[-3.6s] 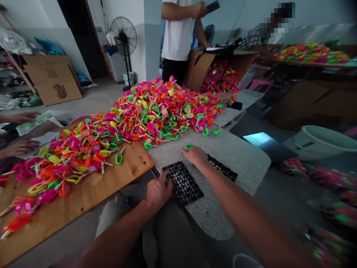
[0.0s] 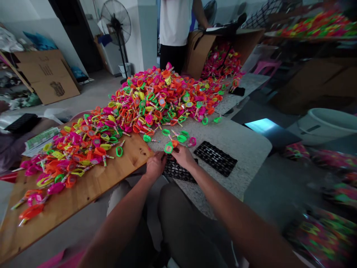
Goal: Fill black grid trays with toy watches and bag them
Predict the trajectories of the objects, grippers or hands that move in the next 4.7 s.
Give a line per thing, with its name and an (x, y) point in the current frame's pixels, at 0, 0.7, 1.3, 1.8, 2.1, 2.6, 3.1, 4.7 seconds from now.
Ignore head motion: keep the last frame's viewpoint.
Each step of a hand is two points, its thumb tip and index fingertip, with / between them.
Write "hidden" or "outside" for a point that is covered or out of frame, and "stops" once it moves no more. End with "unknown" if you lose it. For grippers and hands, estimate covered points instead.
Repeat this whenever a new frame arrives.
pink toy watch: (192, 141) (192, 141) (192, 141) (192, 141) (192, 141) (192, 140) (178, 151) (173, 152)
left hand: (166, 157)/(167, 155) (167, 157)/(167, 157) (167, 157)/(168, 157) (167, 157)/(168, 158) (167, 157)/(167, 157) (165, 158)/(165, 158) (165, 158)/(165, 158) (163, 160)/(163, 162)
right hand: (170, 150)/(170, 151) (173, 150)/(173, 149) (173, 152)/(173, 155) (171, 153)/(171, 155) (170, 153)/(169, 154) (187, 143)/(191, 148) (172, 156)/(172, 156) unknown

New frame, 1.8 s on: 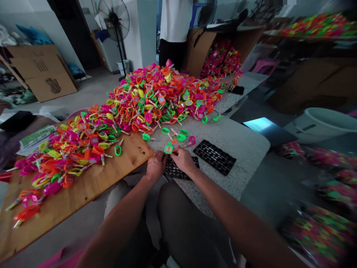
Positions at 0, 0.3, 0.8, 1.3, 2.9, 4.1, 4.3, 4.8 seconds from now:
pink toy watch: (191, 141) (191, 141) (192, 139) (178, 151) (172, 152) stops
green toy watch: (182, 138) (182, 138) (182, 138) (182, 138) hidden (181, 146) (180, 145) (178, 146)
right hand: (170, 152)/(171, 154) (169, 152)/(168, 153) (186, 142)/(190, 147) (172, 155)/(171, 155) unknown

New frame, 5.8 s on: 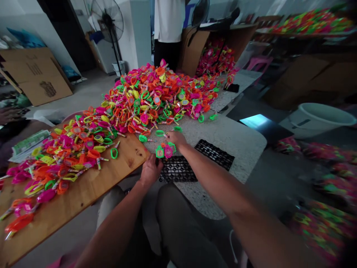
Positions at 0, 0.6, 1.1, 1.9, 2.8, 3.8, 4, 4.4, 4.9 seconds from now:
black grid tray: (178, 169) (178, 171) (176, 171) (176, 173) (178, 175) (178, 177) (178, 177) (174, 176) (174, 174)
green toy watch: (160, 133) (183, 149) (179, 152) (177, 156) stops
yellow toy watch: hidden hidden hidden hidden (175, 134) (186, 155) (184, 155) (178, 152) (178, 152)
pink toy watch: hidden hidden hidden hidden hidden (158, 130) (158, 130) (158, 130) (178, 122)
right hand: (167, 138)/(168, 139) (173, 157)/(173, 158) (173, 160)/(173, 164) (167, 133)/(166, 132) (180, 145)/(182, 150) (179, 163)/(179, 162) (178, 163)/(177, 162) (173, 139)/(170, 137) (176, 130)/(176, 131)

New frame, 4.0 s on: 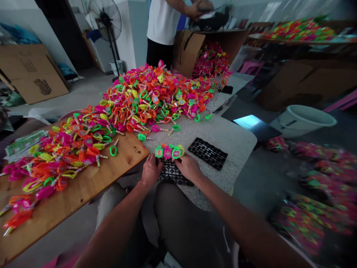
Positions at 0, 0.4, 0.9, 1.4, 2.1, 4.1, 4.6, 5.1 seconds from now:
pink toy watch: (156, 129) (156, 129) (174, 121) (185, 150) (181, 152) hidden hidden hidden
orange toy watch: hidden hidden hidden hidden hidden hidden (174, 127) (195, 154)
right hand: (174, 159)/(174, 159) (170, 137)/(167, 135) (173, 128)/(173, 129) (178, 156)/(179, 159) (177, 158)/(177, 160) (161, 124)/(159, 122) (176, 135)/(175, 134) (184, 160)/(183, 158)

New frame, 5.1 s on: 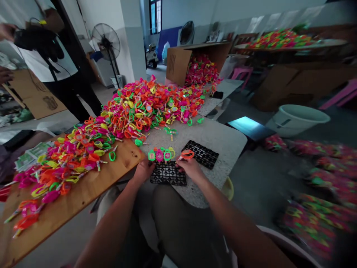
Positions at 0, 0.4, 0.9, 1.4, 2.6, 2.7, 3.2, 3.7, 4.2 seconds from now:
green toy watch: (174, 132) (174, 132) (174, 132) (174, 132) (186, 153) (185, 155) (177, 150) (175, 151) (172, 150)
orange toy watch: (187, 155) (186, 152) (184, 154) (176, 156) (170, 156) stops
right hand: (177, 161)/(177, 160) (176, 160)/(178, 162) (173, 163)/(173, 164) (172, 165)/(172, 168) (173, 158)/(175, 159) (174, 160)/(174, 160) (173, 159)/(172, 161) (171, 161)/(172, 162) (175, 138)/(176, 139)

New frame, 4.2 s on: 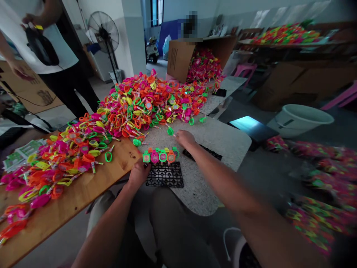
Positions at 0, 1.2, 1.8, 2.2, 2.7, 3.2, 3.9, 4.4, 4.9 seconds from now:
black grid tray: (165, 174) (165, 175) (163, 178) (163, 178) (162, 177) (162, 177) (166, 176) (172, 177) (173, 176)
green toy watch: (171, 132) (181, 157) (177, 158) stops
orange toy watch: hidden hidden hidden hidden (184, 146) (183, 153) (186, 152) stops
left hand: (149, 165)/(148, 165) (148, 165)/(148, 165) (146, 167)/(146, 165) (146, 168)/(147, 166) (146, 167)/(145, 166) (146, 167)/(146, 166) (149, 167)/(149, 166) (158, 166)/(158, 165) (157, 166)/(158, 167)
right hand: (176, 138)/(176, 138) (175, 165)/(175, 168) (169, 144)/(166, 143) unknown

